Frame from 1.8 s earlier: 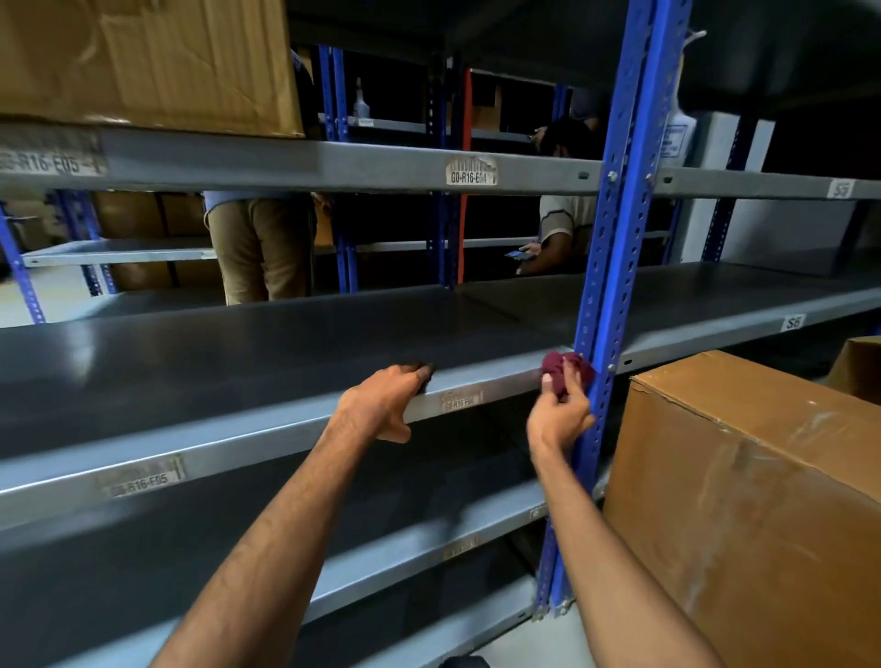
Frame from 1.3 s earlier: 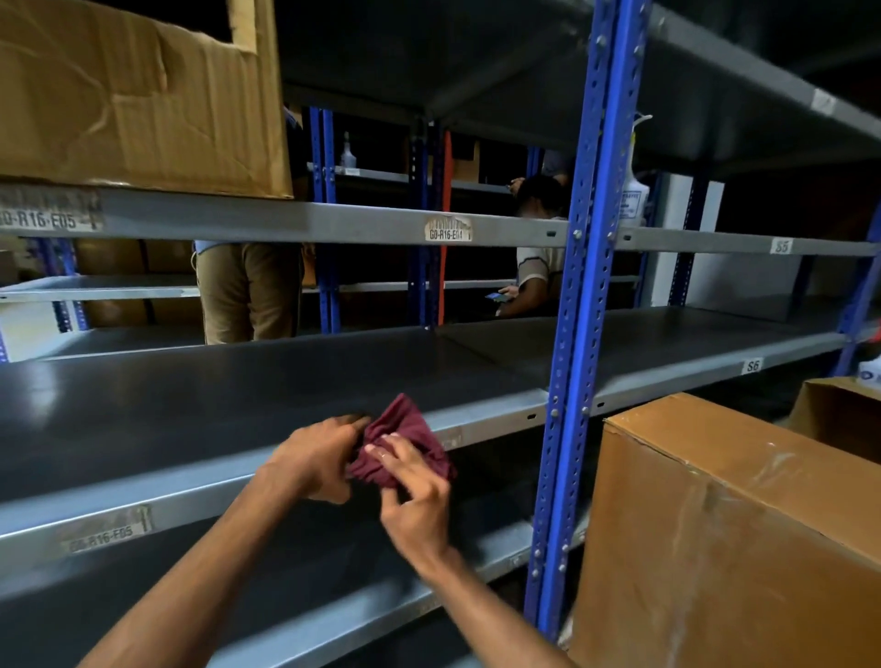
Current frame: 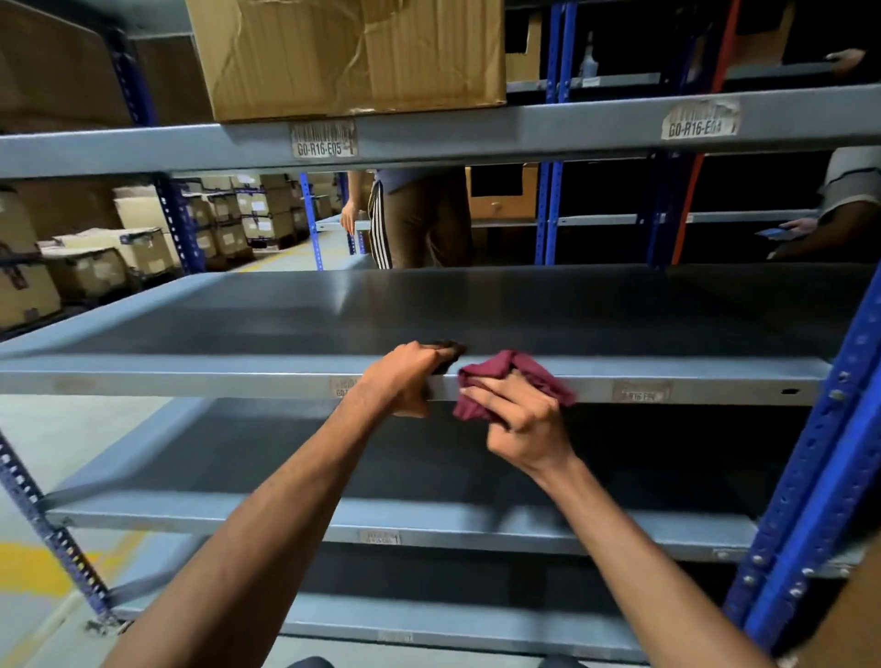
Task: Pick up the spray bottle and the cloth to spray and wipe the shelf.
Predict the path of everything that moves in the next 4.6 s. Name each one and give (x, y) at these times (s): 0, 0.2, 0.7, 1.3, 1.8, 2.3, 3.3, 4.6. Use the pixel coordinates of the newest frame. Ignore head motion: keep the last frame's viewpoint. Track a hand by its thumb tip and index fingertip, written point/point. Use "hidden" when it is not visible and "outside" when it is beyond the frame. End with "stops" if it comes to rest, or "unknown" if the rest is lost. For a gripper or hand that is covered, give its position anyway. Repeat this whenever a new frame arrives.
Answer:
maroon cloth: (509, 381) (498, 380) (492, 380) (511, 377) (512, 379) (524, 378) (451, 378) (266, 376)
left hand: (426, 405)/(460, 349) (436, 408)/(461, 348) (433, 410)/(455, 360) (424, 407)/(445, 367) (428, 409)/(455, 358) (419, 394)/(459, 346) (277, 403)/(318, 355) (204, 406)/(237, 354)
right hand: (505, 416)/(467, 388) (503, 416)/(463, 396) (501, 417)/(458, 394) (518, 420)/(474, 387) (514, 419)/(473, 390) (518, 415)/(482, 387) (443, 404)/(414, 382) (256, 406)/(233, 384)

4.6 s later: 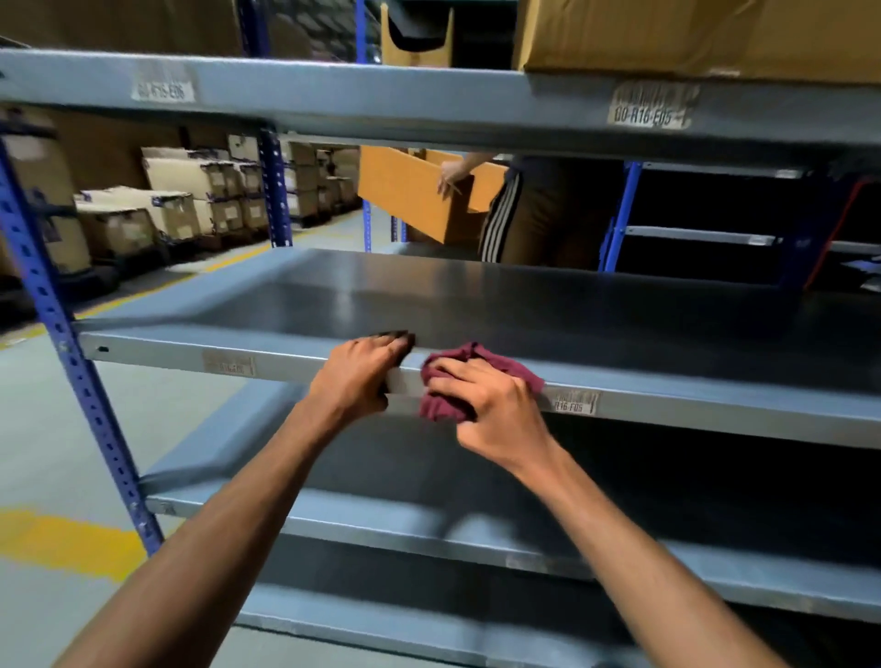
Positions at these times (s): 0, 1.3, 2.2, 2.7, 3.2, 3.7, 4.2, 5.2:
maroon cloth: (475, 376) (385, 360) (351, 360) (300, 365) (326, 356) (273, 346) (136, 352) (93, 327)
left hand: (373, 400)/(406, 344) (298, 385)/(326, 342) (200, 386)/(227, 334) (203, 387)/(226, 336) (209, 376)/(232, 326) (131, 384)/(164, 319) (44, 262)/(6, 228) outside/(51, 227)
right hand: (461, 409)/(435, 382) (358, 395)/(338, 361) (339, 391)/(317, 345) (264, 405)/(257, 362) (288, 380)/(272, 362) (238, 352)/(240, 325) (106, 371)/(102, 371) (87, 360)/(58, 372)

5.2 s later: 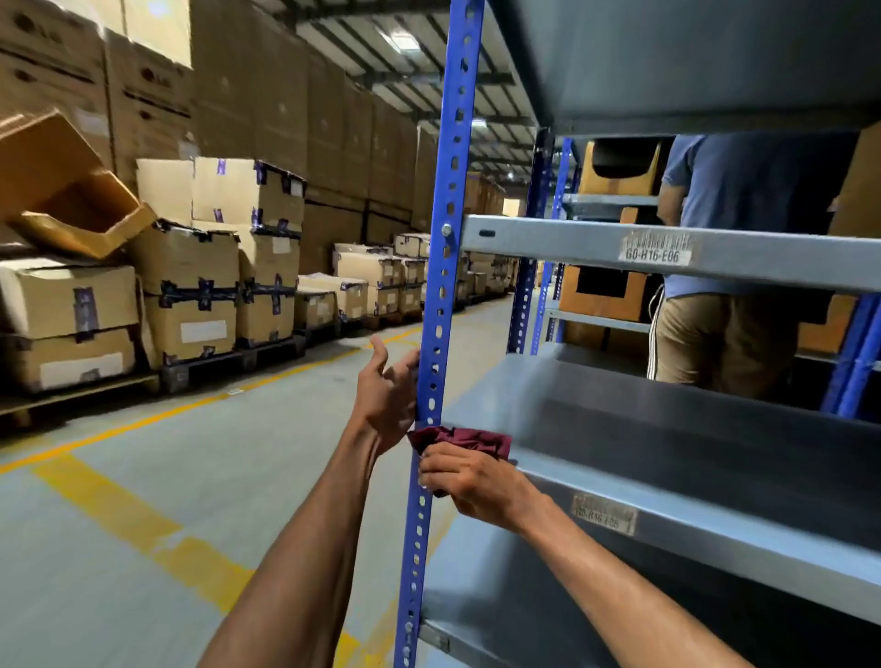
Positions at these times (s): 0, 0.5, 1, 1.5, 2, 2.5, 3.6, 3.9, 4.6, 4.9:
maroon cloth: (460, 442) (428, 405) (431, 303) (432, 276) (438, 349) (433, 309) (462, 429) (463, 422) (487, 434) (498, 443)
left hand: (382, 334)/(446, 346) (377, 339)/(442, 353) (388, 341)/(445, 348) (370, 245)/(457, 276) (406, 256)/(450, 282) (409, 311)/(457, 329) (472, 273)/(454, 266) (456, 321)/(440, 313) (446, 357)/(436, 339) (443, 361)/(433, 336)
right hand: (451, 474)/(429, 484) (432, 388)/(404, 390) (454, 318)/(431, 295) (452, 307)/(433, 275) (432, 360)/(428, 347) (452, 324)/(451, 298) (450, 429)/(447, 443) (459, 421)/(456, 429) (492, 430)/(484, 428) (503, 445)/(497, 434)

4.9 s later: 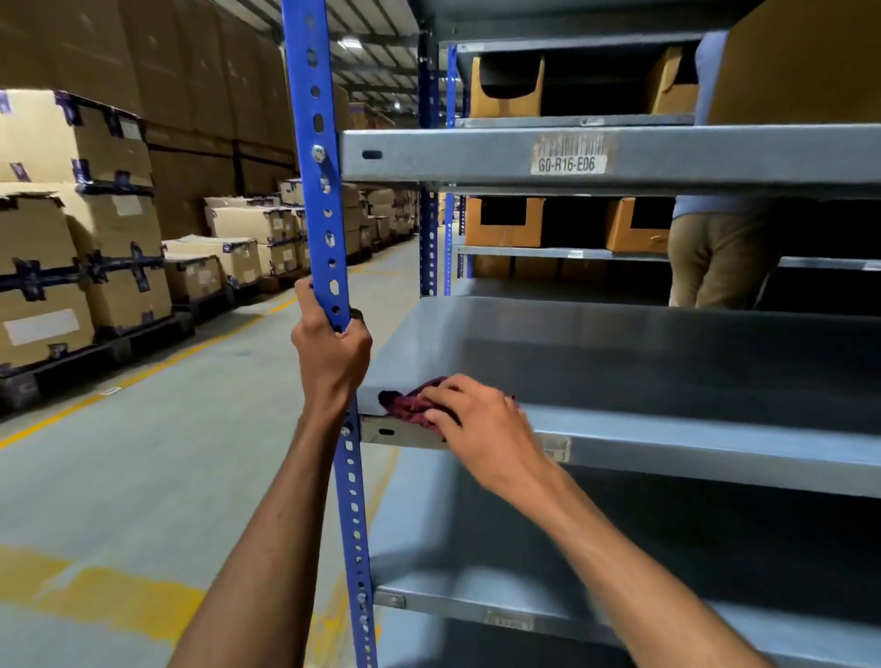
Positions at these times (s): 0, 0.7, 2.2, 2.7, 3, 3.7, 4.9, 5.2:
maroon cloth: (424, 402) (510, 400) (735, 416) (816, 428) outside outside outside outside
left hand: (347, 322)/(328, 293) (474, 372)/(470, 351) (691, 422)/(669, 409) (795, 501)/(751, 431) (815, 502)/(810, 438) (821, 501)/(839, 460) outside outside
right hand: (430, 404)/(422, 392) (514, 409)/(500, 402) (751, 412)/(733, 403) (823, 428)/(797, 413) outside outside outside outside

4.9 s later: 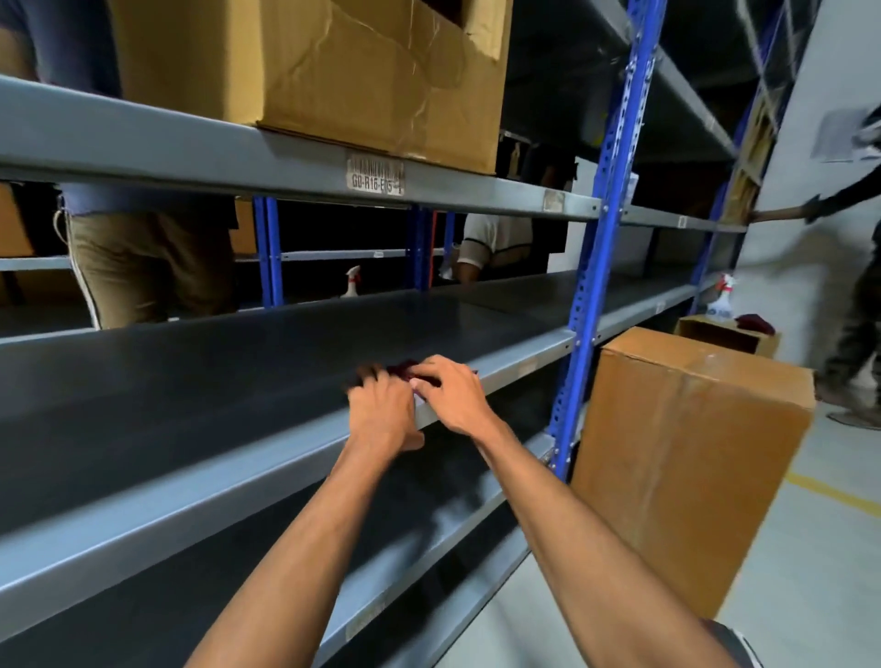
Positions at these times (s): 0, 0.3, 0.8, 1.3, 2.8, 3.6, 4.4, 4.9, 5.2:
maroon cloth: (410, 370) (444, 364) (460, 359) (506, 353) (541, 335) (542, 326) (544, 329) (563, 334) (573, 325)
left hand: (407, 438)/(393, 388) (418, 437)/(401, 385) (429, 427)/(415, 385) (492, 394)/(479, 356) (530, 378)/(520, 349) (528, 372)/(525, 346) (544, 373)/(536, 345) (538, 369)/(531, 335) (562, 349)/(544, 320)
right hand: (414, 380)/(407, 371) (456, 370)/(450, 362) (469, 362)/(461, 357) (489, 358)/(481, 351) (538, 339)/(530, 333) (550, 331)/(545, 331) (546, 331)/(539, 327) (558, 343)/(544, 328) (571, 343)/(554, 334)

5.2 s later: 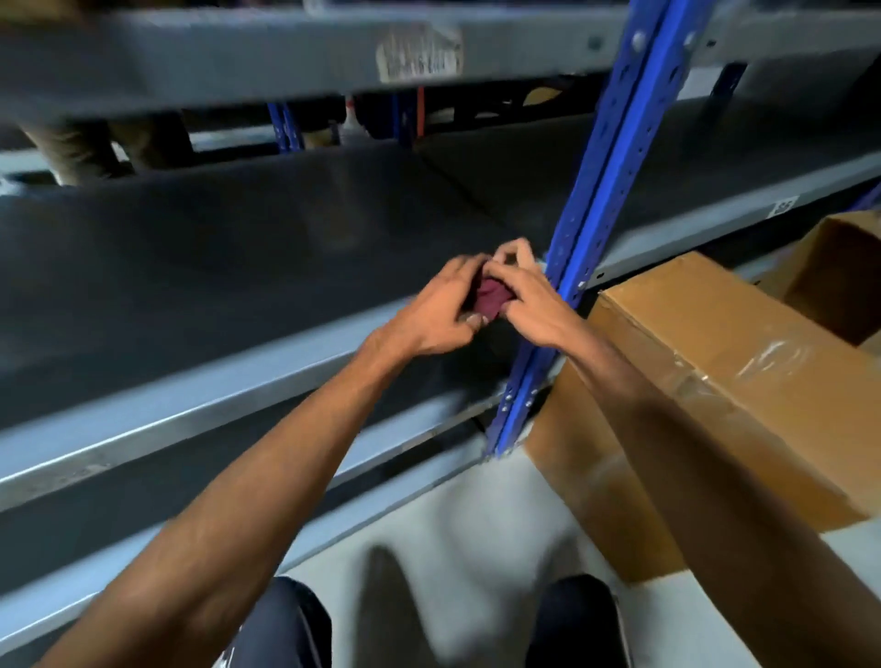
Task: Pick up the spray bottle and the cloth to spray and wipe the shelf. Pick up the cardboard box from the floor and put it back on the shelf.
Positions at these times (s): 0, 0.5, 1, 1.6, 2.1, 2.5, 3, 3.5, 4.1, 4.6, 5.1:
maroon cloth: (493, 295) (567, 76) outside outside outside outside outside hidden hidden hidden hidden
left hand: (475, 324)/(475, 262) (446, 196)/(481, 218) outside/(519, 49) outside outside outside (786, 19)/(765, 32) unknown
right hand: (504, 309)/(483, 288) (528, 175)/(532, 185) (594, 57)/(572, 114) outside outside outside (788, 81)/(746, 89) unknown

